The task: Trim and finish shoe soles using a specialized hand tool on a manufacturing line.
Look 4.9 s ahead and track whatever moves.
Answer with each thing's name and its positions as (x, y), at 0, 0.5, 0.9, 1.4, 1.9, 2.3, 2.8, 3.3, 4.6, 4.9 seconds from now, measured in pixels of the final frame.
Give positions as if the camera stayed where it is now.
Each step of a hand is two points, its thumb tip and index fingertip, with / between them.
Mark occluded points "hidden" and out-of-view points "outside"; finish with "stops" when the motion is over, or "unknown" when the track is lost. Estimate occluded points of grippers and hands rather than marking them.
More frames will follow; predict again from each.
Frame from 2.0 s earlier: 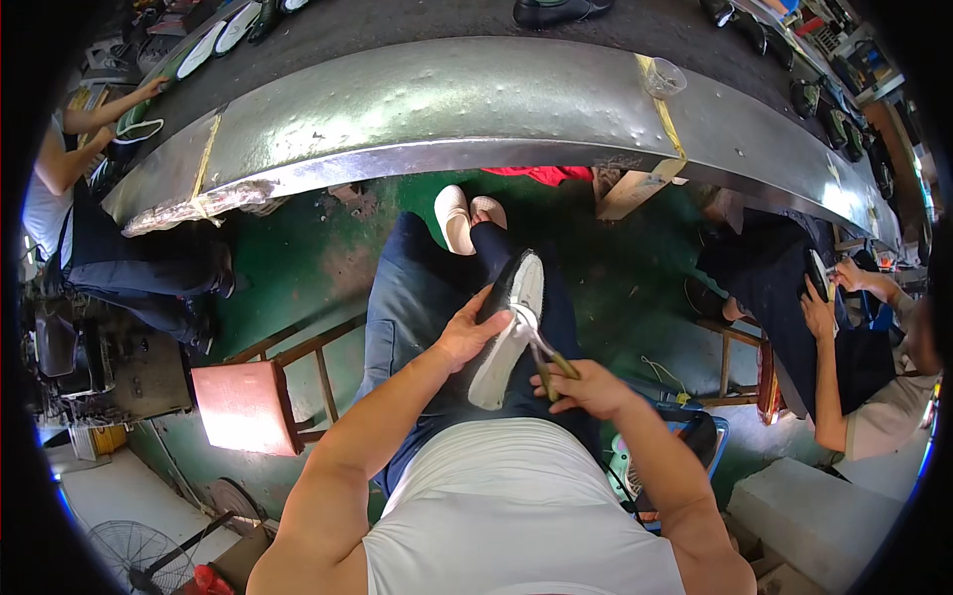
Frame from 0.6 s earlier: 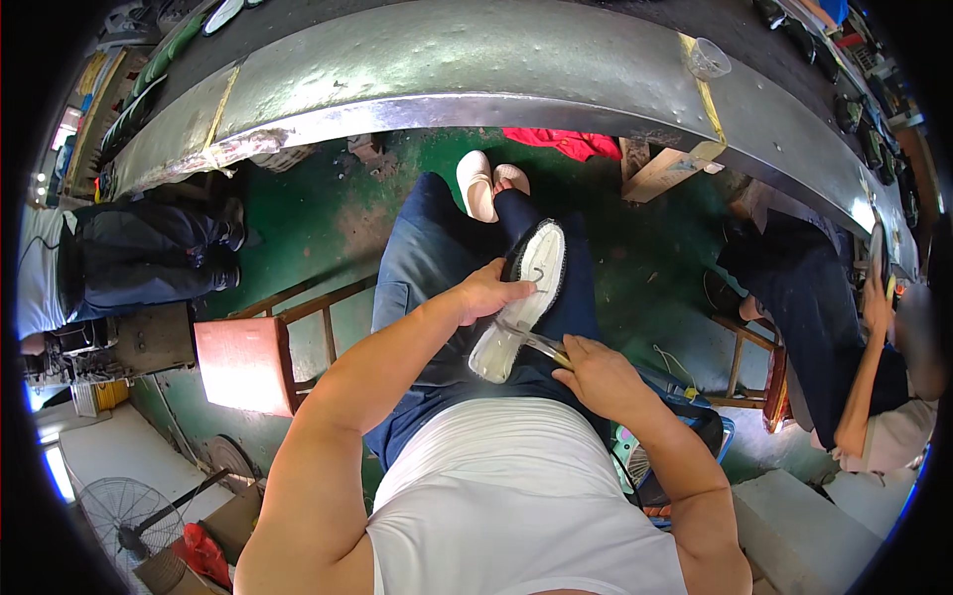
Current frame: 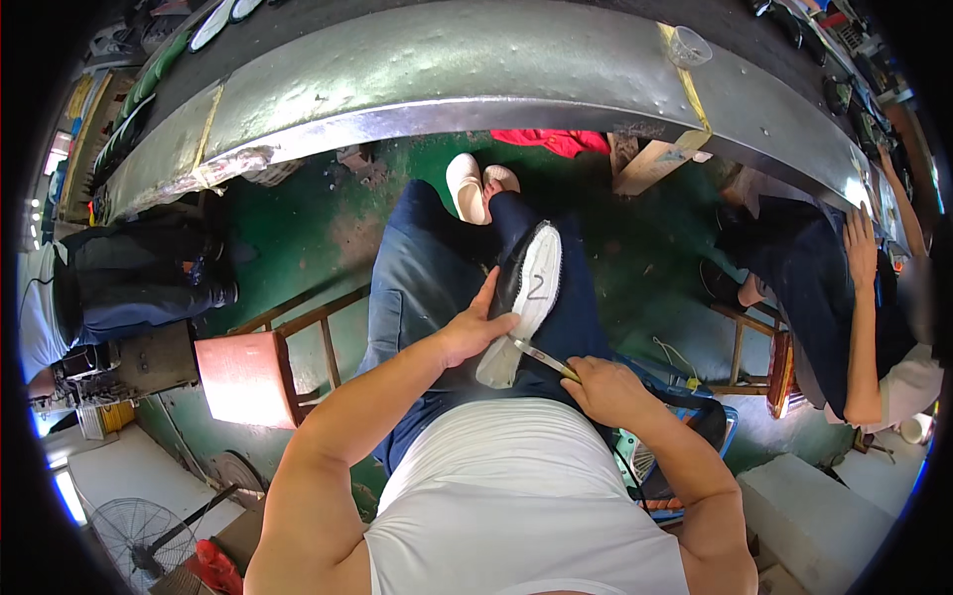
metal lasting pliers with yellowish handles: (546, 360) (558, 356) (537, 348) (577, 288) (568, 59) (532, 14) (545, 19) (550, 39) (544, 54) (554, 284)
black shoe on green last, white sole marked 2: (521, 303) (519, 305) (520, 303) (512, 298) (391, 234) outside outside stops
black shoe on green last, white sole with squiggle: hidden hidden hidden hidden outside outside outside outside (322, 32) (313, 75)
black shoe on green last, white sole with squiggle: hidden hidden hidden outside outside outside outside outside (271, 62) (267, 78)
left hand: (519, 320)/(499, 272) (505, 343)/(488, 296) (505, 358)/(484, 289) (509, 314)/(475, 277) (352, 199)/(426, 192) outside outside outside (323, 105)/(291, 62) (360, 37)/(339, 23)
right hand: (565, 384)/(574, 374) (576, 384)/(581, 375) (547, 370)/(554, 358) (585, 304)/(573, 319) (587, 87)/(606, 56) (555, 30)/(566, 12) (567, 40)/(576, 18) (571, 54)/(580, 27) (559, 84)/(580, 55) (554, 316)/(567, 292)

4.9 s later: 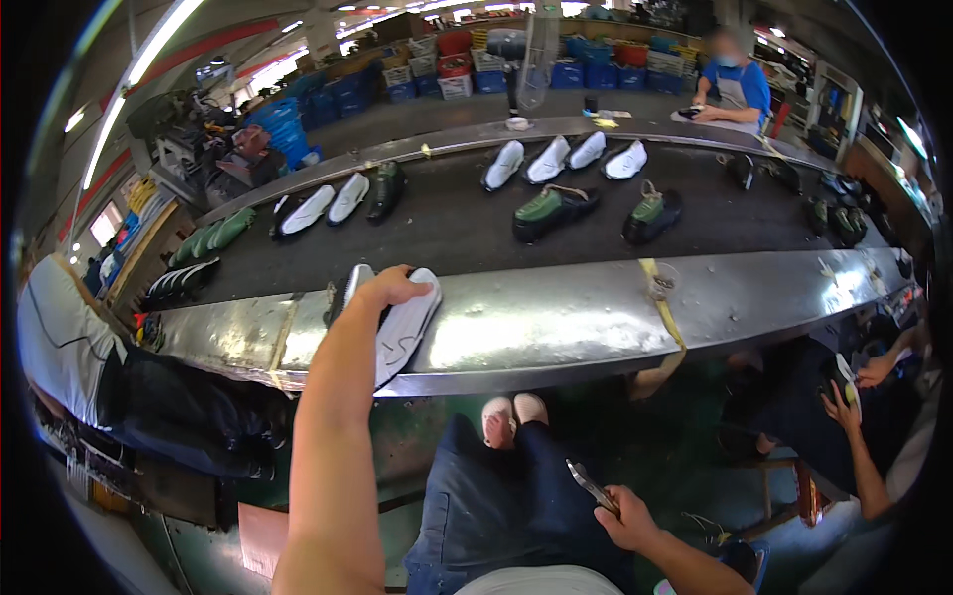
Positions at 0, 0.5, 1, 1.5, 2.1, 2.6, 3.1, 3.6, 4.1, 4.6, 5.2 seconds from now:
metal lasting pliers with yellowish handles: (594, 489) (582, 460) (580, 452) (562, 417) (560, 509) (553, 506) (552, 496) (536, 474) (563, 538) (588, 559) (554, 503)
black shoe on green last, white sole with squiggle: (402, 327) (534, 508) (551, 507) (535, 526) (526, 518) (520, 514) (523, 508) (512, 510) (508, 515) (536, 544) (530, 540)
left hand: (433, 292)/(411, 271) (544, 475)/(537, 441) (555, 475)/(549, 435) (543, 491)/(541, 455) (520, 480)/(515, 445) (517, 481)/(507, 442) (527, 484)/(515, 439) (505, 464)/(497, 439) (502, 473)/(494, 444) (550, 575)/(541, 545) (558, 564)/(532, 536)
right hand: (596, 513)/(605, 494) (554, 500)/(573, 475) (575, 481)/(585, 450) (559, 442)/(563, 438) (565, 526)/(551, 530) (563, 514)/(544, 520) (558, 509)/(544, 515) (545, 490)/(549, 482) (580, 543)/(576, 529) (558, 546)/(565, 538) (543, 522)/(538, 502)

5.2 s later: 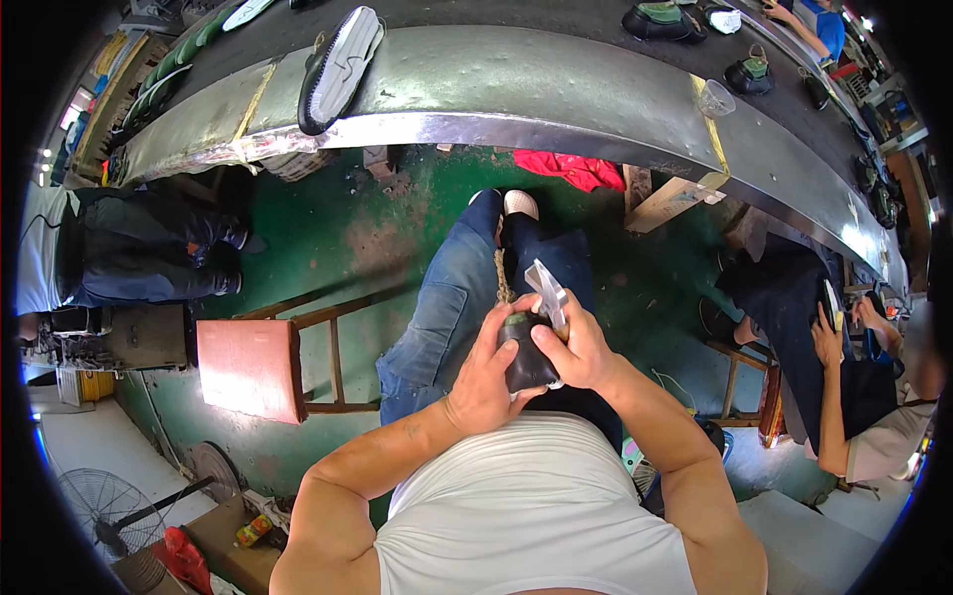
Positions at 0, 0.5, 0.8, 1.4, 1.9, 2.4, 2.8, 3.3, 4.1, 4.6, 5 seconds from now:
metal lasting pliers with yellowish handles: (552, 305) (581, 263) (584, 300) (587, 364) (559, 354) (582, 344) (576, 304) (563, 333) (621, 340) (571, 344) (563, 333)
black shoe on green last, white sole with squiggle: (526, 350) (533, 279) (532, 316) (549, 319) (551, 315) (555, 315) (552, 315) (544, 317) (548, 296) (534, 316) (539, 313)
left hand: (541, 392)/(523, 346) (526, 277)/(498, 227) (506, 294)/(509, 287) (522, 367)/(510, 300) (510, 305)/(511, 300) (535, 331)/(549, 298) (542, 341)/(558, 304) (522, 347)/(506, 303) (585, 253)/(563, 218) (516, 310)/(513, 302) (520, 309)/(511, 314)
right hand: (537, 329)/(533, 301) (541, 298)/(571, 271) (553, 326)/(558, 316) (597, 388)/(591, 368) (565, 377)/(572, 368) (590, 366)/(596, 357) (588, 315)/(592, 312) (571, 350)/(576, 350) (602, 364)/(601, 353) (583, 376)/(578, 340) (570, 362)/(573, 355)

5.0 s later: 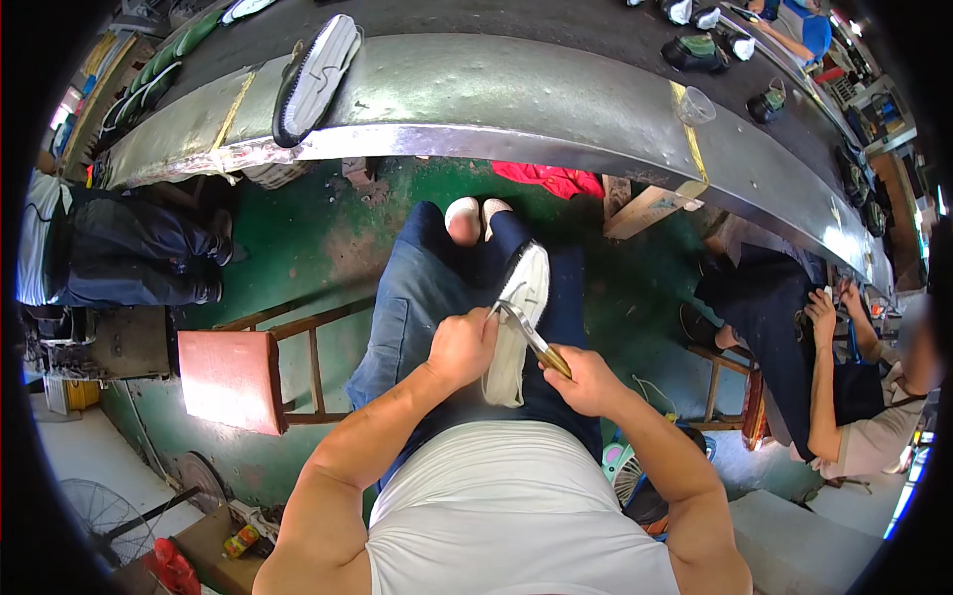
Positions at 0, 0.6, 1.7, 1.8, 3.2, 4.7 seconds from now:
metal lasting pliers with yellowish handles: (538, 342) (528, 341) (537, 373) (534, 372) (556, 319) (544, 395)
black shoe on green last, white sole with squiggle: (514, 323) (502, 322) (514, 328) (514, 329) (520, 329) (499, 181)
left hand: (495, 319)/(486, 324) (481, 302)/(499, 293) (521, 312)/(513, 308) (522, 313)/(514, 308) (509, 371)/(484, 315) (449, 167)/(522, 169)
right hand: (545, 371)/(549, 364) (531, 366)/(542, 361) (558, 391)/(555, 364) (554, 388)/(553, 358) (556, 339)/(554, 350) (530, 275)/(543, 229)

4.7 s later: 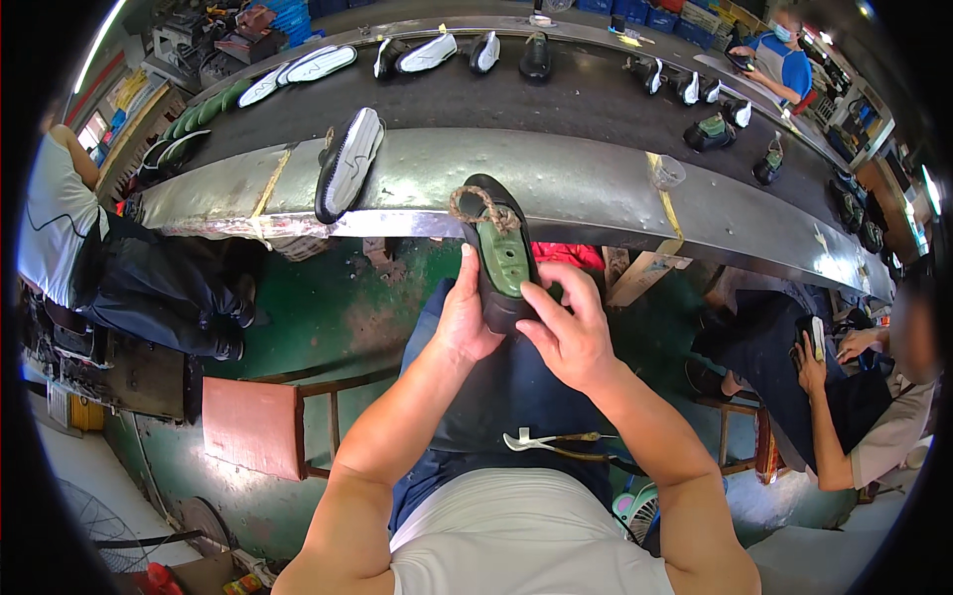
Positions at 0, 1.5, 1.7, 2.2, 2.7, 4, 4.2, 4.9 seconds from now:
metal lasting pliers with yellowish handles: (551, 442) (551, 442) (551, 442) (551, 442) (551, 442) (511, 352) (467, 388) (501, 395)
black shoe on green last, white sole with squiggle: (499, 256) (468, 204) (495, 134) (522, 97) stops
black shoe on green last, white sole with squiggle: (348, 164) (348, 164) (348, 164) (348, 164) (331, 209) (475, 410) (473, 416) (457, 399)
left hand: (459, 245)/(518, 245) (459, 226)/(453, 201) (473, 122)/(487, 126) (461, 98)/(445, 91) (329, 216)/(321, 219) (482, 380)/(483, 333) (484, 380)/(473, 329) (447, 355)/(441, 318)
right hand: (525, 328)/(531, 289) (548, 224)/(558, 195) (576, 207)/(597, 182) (564, 209)/(586, 182) (567, 278)/(579, 257) (508, 391)/(512, 342) (504, 372)/(495, 342) (498, 428)/(488, 419)

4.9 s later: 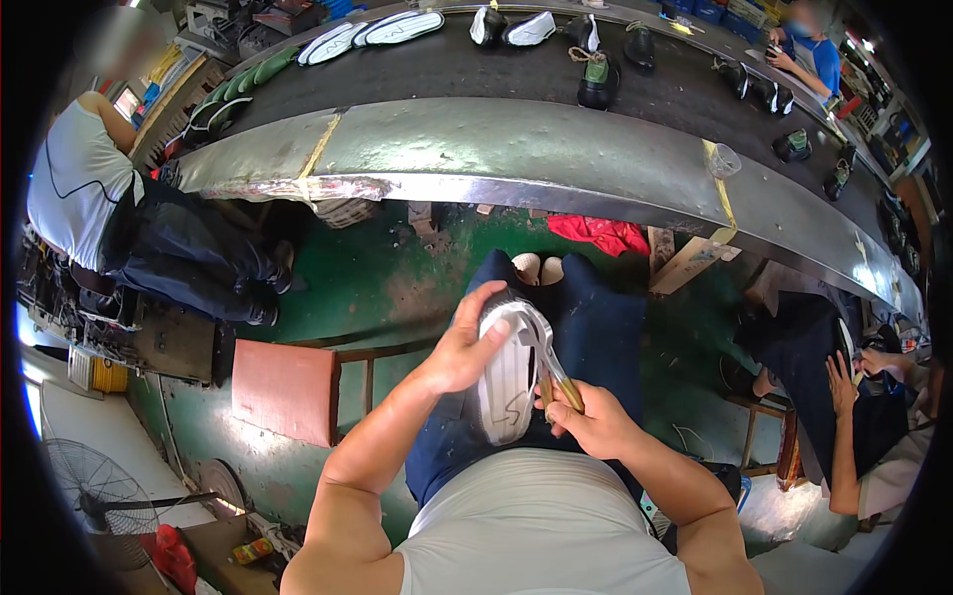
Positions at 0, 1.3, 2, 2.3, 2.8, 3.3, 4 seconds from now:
metal lasting pliers with yellowish handles: (554, 372) (625, 356) (584, 310) (616, 327) (646, 368) (594, 389) (616, 371)
black shoe on green last, white sole with squiggle: (509, 372) (531, 357) (555, 376) (568, 358) (578, 361) stops
left hand: (506, 326)/(501, 287) (531, 351)/(526, 287) (564, 414)/(533, 343) (547, 363)/(542, 342) (561, 381)/(557, 344) (546, 344)/(559, 343) (567, 360)/(580, 327)
right hand: (551, 405)/(540, 395) (606, 384)/(605, 352) (579, 331)/(576, 324) (596, 336)/(598, 341) (624, 394)/(626, 382) (611, 413)/(611, 389) (624, 395)/(626, 387)

